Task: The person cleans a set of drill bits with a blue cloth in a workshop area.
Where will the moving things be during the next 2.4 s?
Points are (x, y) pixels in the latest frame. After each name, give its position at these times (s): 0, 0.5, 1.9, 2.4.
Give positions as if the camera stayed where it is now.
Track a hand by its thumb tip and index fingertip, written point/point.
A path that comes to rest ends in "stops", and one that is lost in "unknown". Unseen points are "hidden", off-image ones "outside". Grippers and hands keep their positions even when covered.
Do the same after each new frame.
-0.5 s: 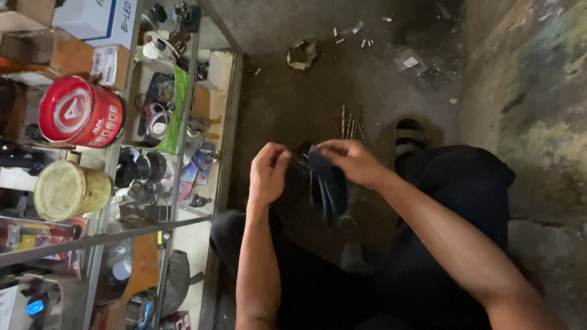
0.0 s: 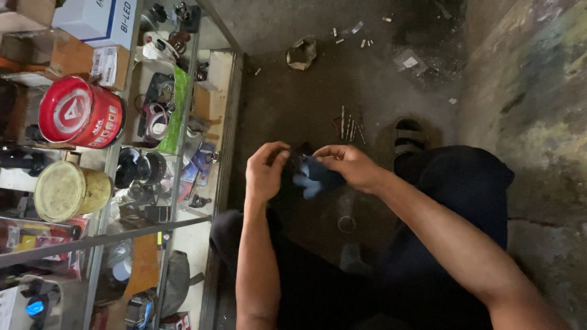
blue cloth: (316, 176) (324, 178) (331, 181) (330, 175)
left hand: (286, 154)/(287, 147) (291, 156)/(293, 149) (316, 161)/(310, 153) (311, 162)/(310, 152)
right hand: (321, 161)/(313, 158) (318, 159)/(314, 159) (325, 157)/(317, 146) (329, 151)/(324, 157)

